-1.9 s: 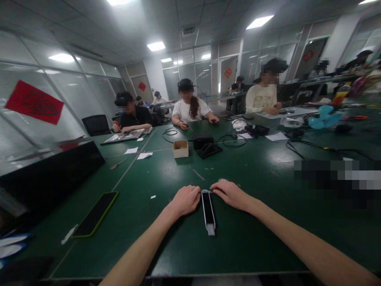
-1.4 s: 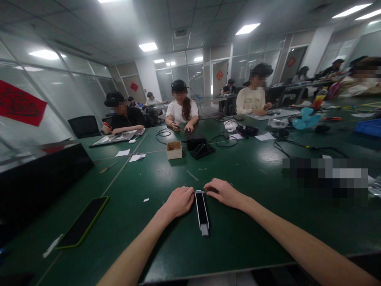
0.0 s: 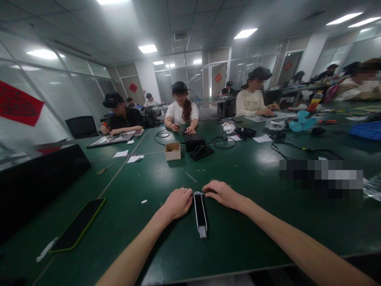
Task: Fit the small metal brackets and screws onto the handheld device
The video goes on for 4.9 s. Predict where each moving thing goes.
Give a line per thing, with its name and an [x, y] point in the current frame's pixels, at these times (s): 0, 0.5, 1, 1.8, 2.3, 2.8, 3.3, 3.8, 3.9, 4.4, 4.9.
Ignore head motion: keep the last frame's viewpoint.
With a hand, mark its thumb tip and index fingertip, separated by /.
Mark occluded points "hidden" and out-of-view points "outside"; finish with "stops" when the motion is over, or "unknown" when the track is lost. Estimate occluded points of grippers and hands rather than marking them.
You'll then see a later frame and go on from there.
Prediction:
right hand: [206, 195]/[203, 193] [204, 196]/[200, 193] [203, 197]/[202, 195] [222, 178]/[219, 179] [221, 184]/[219, 186] [214, 185]/[214, 186] [207, 194]/[206, 195] [206, 195]/[206, 195] stops

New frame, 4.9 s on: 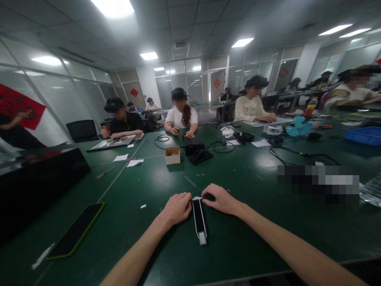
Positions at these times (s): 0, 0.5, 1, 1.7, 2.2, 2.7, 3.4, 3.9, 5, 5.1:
right hand: [204, 201]/[203, 199] [204, 200]/[203, 198] [203, 200]/[202, 199] [204, 200]/[202, 199] [215, 187]/[212, 188] [222, 189]/[219, 189] [222, 186]/[223, 189] [223, 188]/[222, 189] [207, 195]/[205, 198] [207, 196]/[205, 198]

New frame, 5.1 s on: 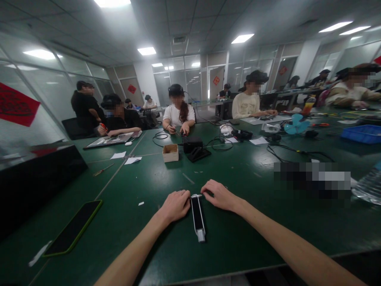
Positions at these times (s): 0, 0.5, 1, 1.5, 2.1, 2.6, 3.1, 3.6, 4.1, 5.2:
small square metal bracket: [211, 185] [211, 185] [211, 185] [211, 185] [211, 185] [211, 185] [211, 185] [211, 185] [211, 185] [223, 175]
right hand: [205, 193]/[203, 196] [203, 197]/[201, 197] [204, 198]/[202, 197] [204, 197]/[201, 195] [202, 198]/[199, 197] [217, 185]/[214, 184] [215, 185]/[210, 185] [210, 183]/[206, 182] [215, 174]/[212, 175] [219, 177]/[218, 173]

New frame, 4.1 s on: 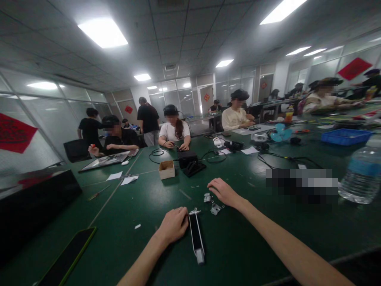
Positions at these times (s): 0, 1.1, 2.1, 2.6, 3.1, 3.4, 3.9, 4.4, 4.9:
small square metal bracket: [207, 197] [217, 189] hidden hidden hidden hidden hidden [218, 189] [218, 189]
left hand: [186, 218]/[187, 219] [186, 219]/[187, 219] [187, 217]/[188, 218] [187, 217]/[189, 217] [187, 217]/[189, 217] [188, 217]/[189, 217] [187, 215]/[187, 213] [195, 217]/[194, 215] [190, 213]/[189, 212]
right hand: [210, 188]/[208, 189] [215, 191]/[213, 186] [213, 199]/[215, 199] [216, 199]/[218, 203] [218, 200]/[214, 199] [216, 200]/[213, 198] [213, 195]/[210, 196] [195, 212]/[193, 213] [197, 212]/[195, 212]

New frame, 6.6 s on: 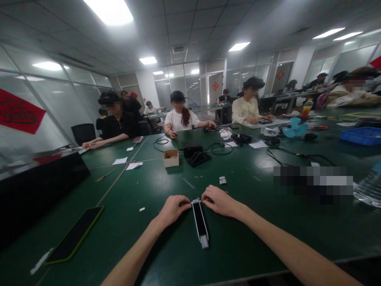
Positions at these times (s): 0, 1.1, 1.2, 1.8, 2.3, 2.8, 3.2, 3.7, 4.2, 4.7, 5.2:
left hand: [190, 205]/[191, 206] [191, 208]/[189, 205] [190, 208]/[190, 204] [193, 203]/[193, 201] [190, 202]/[192, 199] [186, 207]/[187, 205] [187, 206]/[189, 206] [189, 205]/[191, 202] [185, 198]/[180, 210] [185, 196]/[188, 192] [187, 200]/[192, 190]
right hand: [204, 201]/[203, 203] [205, 199]/[202, 201] [205, 197]/[203, 200] [198, 200]/[195, 200] [199, 199]/[197, 199] [203, 202]/[203, 203] [204, 202]/[204, 203] [210, 193]/[208, 194] [218, 184]/[216, 186] [218, 190]/[215, 193] [218, 193]/[216, 196]

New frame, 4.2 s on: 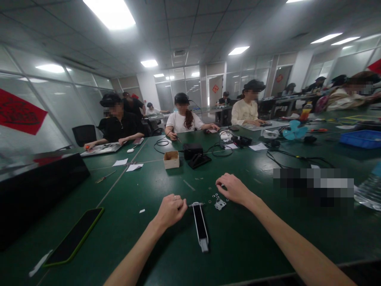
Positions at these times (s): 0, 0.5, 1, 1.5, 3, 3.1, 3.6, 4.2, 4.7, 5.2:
left hand: [185, 200]/[181, 212] [185, 198]/[189, 194] [187, 202]/[192, 192] [187, 204]/[194, 196] [184, 207]/[186, 205] [184, 209]/[187, 207] [187, 209]/[189, 207] stops
right hand: [218, 186]/[217, 188] [218, 192]/[216, 195] [218, 196]/[216, 198] [220, 194]/[220, 196] [205, 202]/[203, 203] [206, 203]/[205, 204] [205, 205]/[204, 206] [205, 205]/[204, 206] [217, 189]/[213, 190] [215, 195]/[213, 196]

